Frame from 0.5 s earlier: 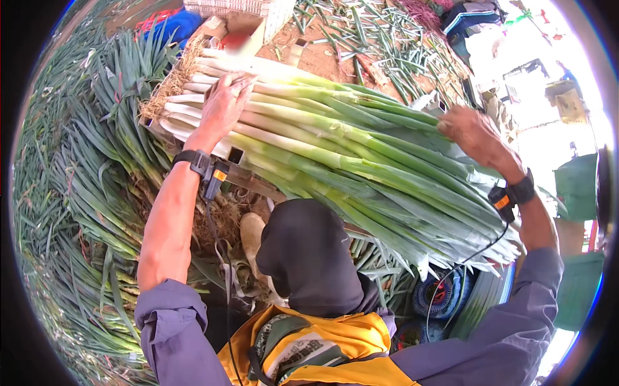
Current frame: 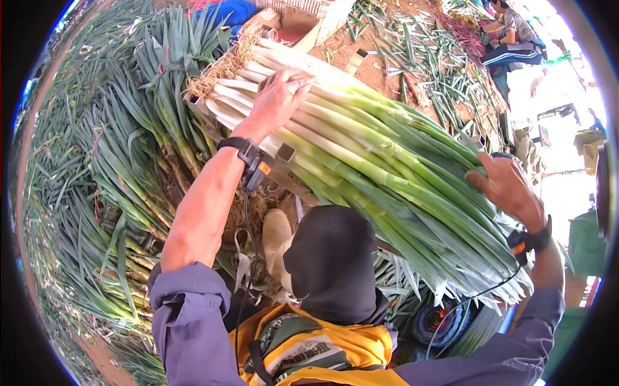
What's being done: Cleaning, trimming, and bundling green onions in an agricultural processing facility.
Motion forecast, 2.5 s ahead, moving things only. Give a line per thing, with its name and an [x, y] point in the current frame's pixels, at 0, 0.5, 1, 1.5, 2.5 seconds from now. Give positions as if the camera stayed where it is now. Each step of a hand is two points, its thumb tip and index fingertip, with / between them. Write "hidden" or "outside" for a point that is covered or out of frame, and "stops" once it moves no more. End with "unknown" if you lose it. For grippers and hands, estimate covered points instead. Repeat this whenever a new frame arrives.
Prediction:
bunch of cleaned green onions: [358, 154] [361, 160] [346, 149] [319, 123] [349, 126]
left hand: [303, 88]/[310, 77] [310, 85]/[314, 76] [301, 79]/[298, 64] [293, 83]/[289, 70] [279, 92]/[275, 88]
right hand: [468, 172]/[478, 165] [479, 197]/[486, 189] [389, 115]/[399, 108] [388, 122]/[396, 111] [380, 153]/[396, 131]

